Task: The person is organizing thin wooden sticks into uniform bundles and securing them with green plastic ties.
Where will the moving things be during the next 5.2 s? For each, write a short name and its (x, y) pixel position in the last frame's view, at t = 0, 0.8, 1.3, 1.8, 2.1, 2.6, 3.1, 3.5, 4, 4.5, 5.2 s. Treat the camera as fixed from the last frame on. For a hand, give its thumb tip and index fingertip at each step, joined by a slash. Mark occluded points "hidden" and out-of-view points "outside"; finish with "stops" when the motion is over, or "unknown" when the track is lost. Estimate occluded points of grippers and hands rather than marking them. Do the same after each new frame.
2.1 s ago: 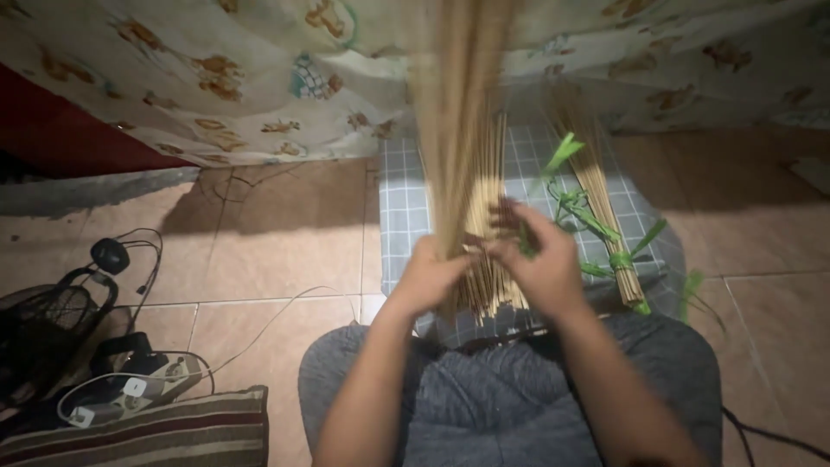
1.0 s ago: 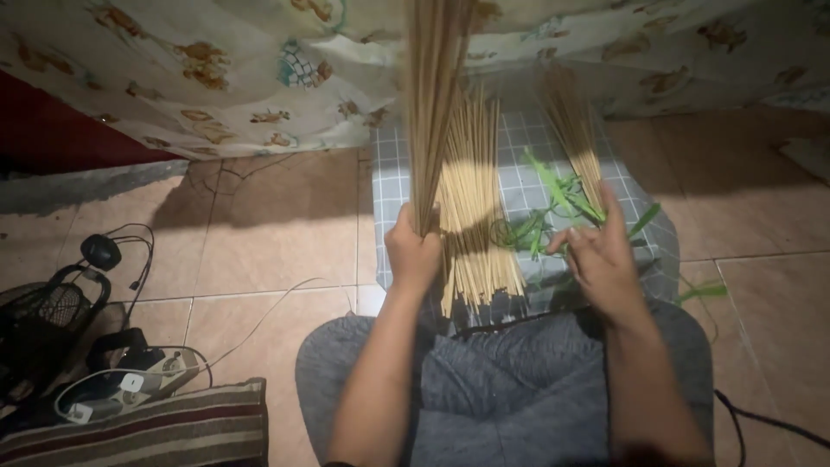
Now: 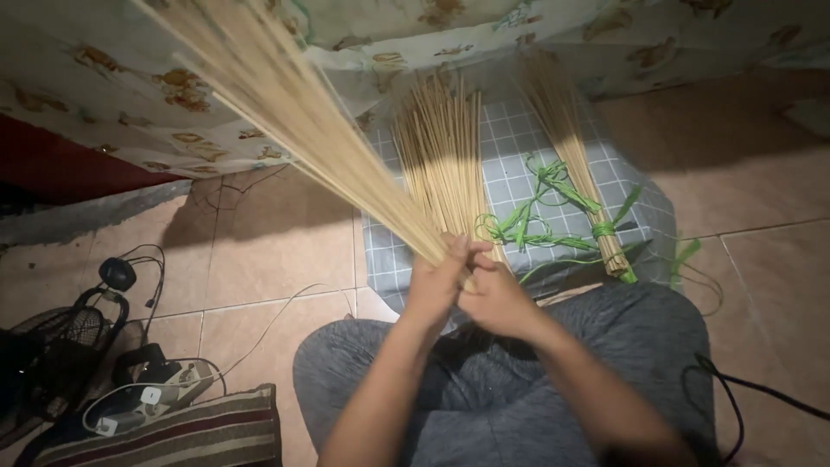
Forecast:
bundle of thin wooden sticks: (331, 149) (330, 286) (335, 328) (328, 321) (366, 313) (250, 311) (267, 355) (312, 340) (287, 330) (274, 337) (303, 342)
green plastic tie: (564, 265) (596, 269) (518, 236) (522, 249) (527, 252) (462, 279) (455, 262) (504, 323) (485, 292) (466, 281) (496, 334)
left hand: (469, 234)/(481, 234) (446, 304)/(439, 293) (516, 342)/(491, 302) (512, 334)/(493, 274) (522, 313)/(505, 286) (436, 278)/(431, 257) (445, 307)/(426, 292) (468, 333)/(455, 322) (448, 296)/(440, 295) (433, 285)/(426, 290) (462, 331)/(450, 321)
right hand: (447, 294)/(460, 292) (544, 301)/(503, 231) (519, 317)/(472, 264) (537, 262)/(502, 250) (569, 209)/(597, 174) (562, 369)/(531, 342) (512, 351)/(494, 340) (516, 292)/(512, 285) (558, 373)/(549, 365) (543, 402)/(536, 403) (554, 316)/(529, 295)

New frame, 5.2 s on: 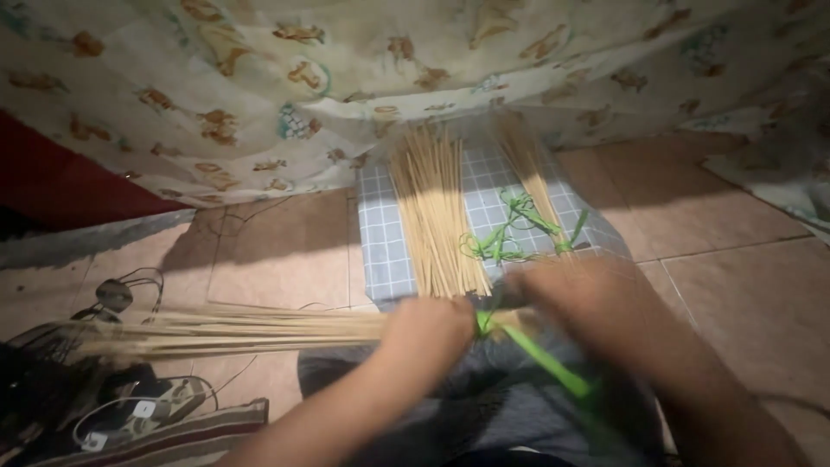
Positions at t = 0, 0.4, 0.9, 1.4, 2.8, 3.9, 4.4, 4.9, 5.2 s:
bundle of thin wooden sticks: (318, 328) (293, 317) (300, 318) (304, 321) (456, 344) stops
green plastic tie: (485, 322) (453, 281) (453, 277) (458, 268) (478, 248) (479, 259) stops
left hand: (456, 323)/(445, 315) (428, 287)/(420, 288) (429, 283)/(424, 288) (434, 280)/(427, 278) (471, 239)/(476, 237) (486, 264)/(479, 258) (477, 264)/(479, 255) (475, 258)/(473, 275) (473, 258)/(472, 271)
right hand: (532, 302)/(512, 284) (537, 398)/(515, 370) (515, 359)/(503, 342) (509, 363)/(503, 356) (482, 246)/(478, 236) (477, 272)/(488, 243) (482, 247)/(476, 249) (490, 256)/(499, 222) (472, 268)/(474, 256)

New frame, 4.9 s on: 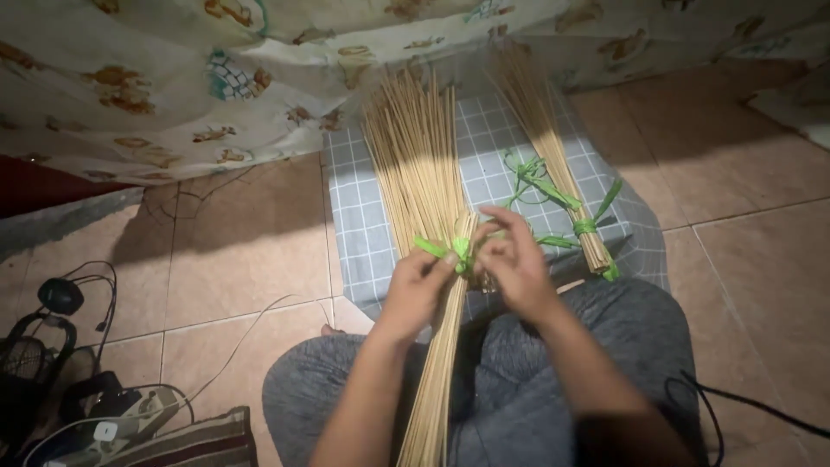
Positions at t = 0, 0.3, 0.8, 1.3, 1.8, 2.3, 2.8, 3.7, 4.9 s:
bundle of thin wooden sticks: (437, 370) (436, 369) (425, 364) (420, 365) (483, 347) (694, 174) (571, 165) (560, 166) (560, 166)
green plastic tie: (460, 252) (456, 254) (446, 266) (434, 262) (535, 224) (717, 286) (591, 215) (590, 227) (590, 227)
left hand: (457, 257)/(456, 277) (455, 256)/(455, 272) (428, 252)/(430, 254) (416, 248)/(417, 256) (440, 268)/(416, 225) (377, 240)/(374, 227) (411, 248)/(387, 238) (416, 244)/(391, 242) (421, 226)/(384, 202)
right hand: (476, 253)/(484, 208) (454, 272)/(456, 257) (474, 272)/(480, 292) (489, 255)/(485, 240) (524, 233)/(522, 233) (705, 266)/(720, 256) (594, 216)/(603, 202) (481, 257)/(453, 235) (463, 265)/(444, 246)

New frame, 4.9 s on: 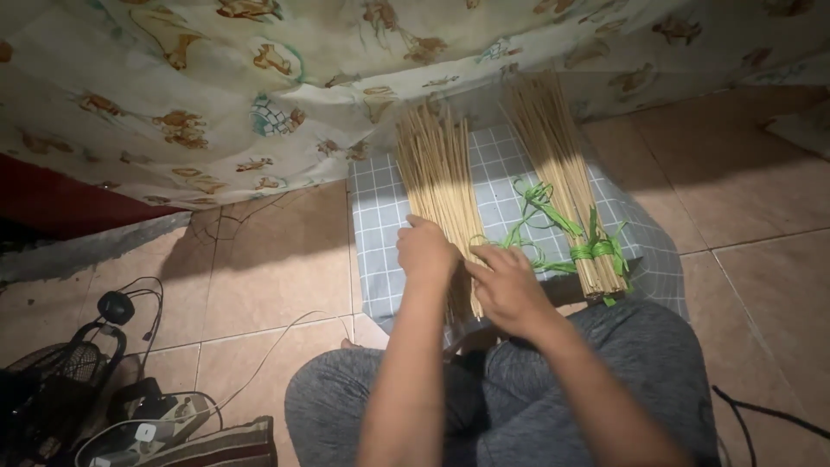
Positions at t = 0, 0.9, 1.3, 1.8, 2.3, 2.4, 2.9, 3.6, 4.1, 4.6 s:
bundle of thin wooden sticks: (423, 208) (423, 205) (412, 215) (407, 242) (433, 212) (513, 189) (508, 151) (433, 154) (346, 153) (406, 151)
left hand: (442, 244)/(407, 221) (430, 241)/(403, 215) (429, 237)/(408, 224) (423, 236)/(425, 247) (469, 277)/(463, 259) (491, 315)/(492, 294) (471, 265)/(463, 255) (451, 232)/(448, 233) (414, 225)/(414, 227) (428, 224)/(427, 240)
right hand: (481, 282)/(463, 263) (477, 283)/(464, 266) (474, 284)/(463, 267) (473, 286)/(464, 266) (466, 271)/(484, 210) (462, 276)/(472, 192) (410, 225)/(420, 196) (388, 223)/(392, 200) (484, 218)/(493, 184) (530, 217)/(525, 204)

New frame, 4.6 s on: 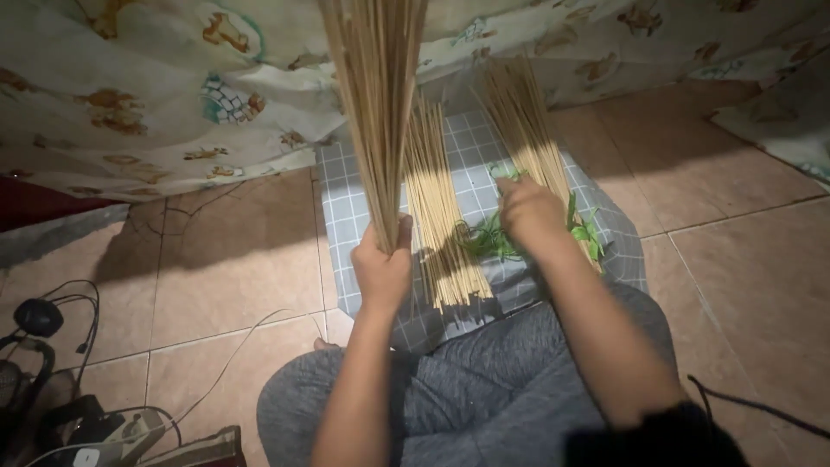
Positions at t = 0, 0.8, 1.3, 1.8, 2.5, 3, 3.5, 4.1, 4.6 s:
bundle of thin wooden sticks: (379, 136) (393, 145) (164, 182) (222, 182) (196, 183) (294, 170) (234, 191) (315, 167) (286, 182)
green plastic tie: (508, 182) (451, 220) (344, 234) (333, 234) (348, 223) (391, 257) (442, 225) (432, 315) (468, 357)
left hand: (404, 215)/(404, 232) (447, 227)/(426, 210) (279, 209)/(292, 221) (289, 206)/(309, 223) (289, 210)/(306, 221) (378, 229)/(388, 239) (327, 217)/(348, 219) (418, 233)/(420, 254) (402, 235)/(392, 231)
right hand: (505, 205)/(498, 193) (489, 206)/(481, 188) (819, 181)/(791, 189) unknown

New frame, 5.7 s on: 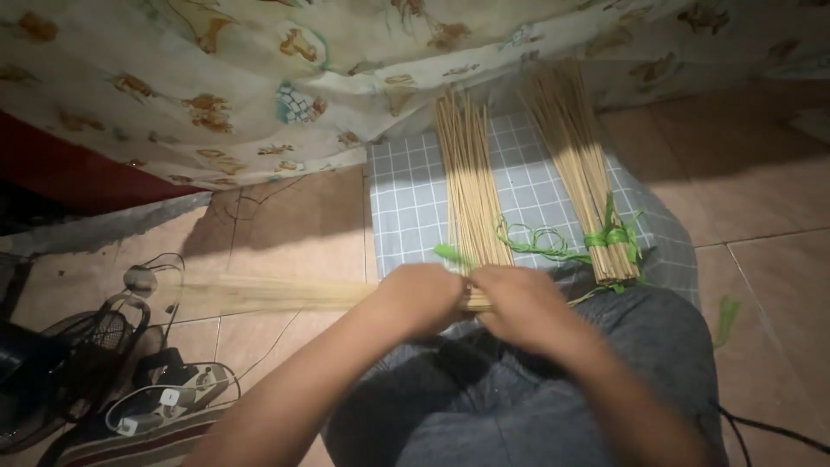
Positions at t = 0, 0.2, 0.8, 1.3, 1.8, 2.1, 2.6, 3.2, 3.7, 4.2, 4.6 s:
bundle of thin wooden sticks: (331, 294) (313, 316) (371, 334) (345, 338) (296, 327) (318, 313) (263, 322) (291, 341) (312, 346) (343, 352) (303, 345)
green plastic tie: (469, 269) (517, 232) (507, 269) (497, 276) (460, 268) (471, 266) (460, 280) (444, 273) (460, 273) (484, 301) (495, 336)
left hand: (458, 316)/(453, 300) (447, 325)/(434, 293) (492, 356)/(494, 330) (499, 353)/(479, 319) (455, 288)/(442, 273) (465, 266)/(429, 262) (425, 276)/(418, 277) (411, 300)/(418, 274) (433, 294)/(430, 292) (455, 328)/(445, 336) (457, 341)/(452, 341)
right hand: (483, 315)/(478, 293) (531, 293)/(501, 226) (543, 254)/(498, 245) (507, 279)/(482, 270) (505, 325)/(486, 321) (515, 334)/(495, 327) (549, 366)/(522, 340) (506, 367)/(502, 367) (490, 346)/(483, 342) (497, 300)/(478, 288) (539, 293)/(508, 272)

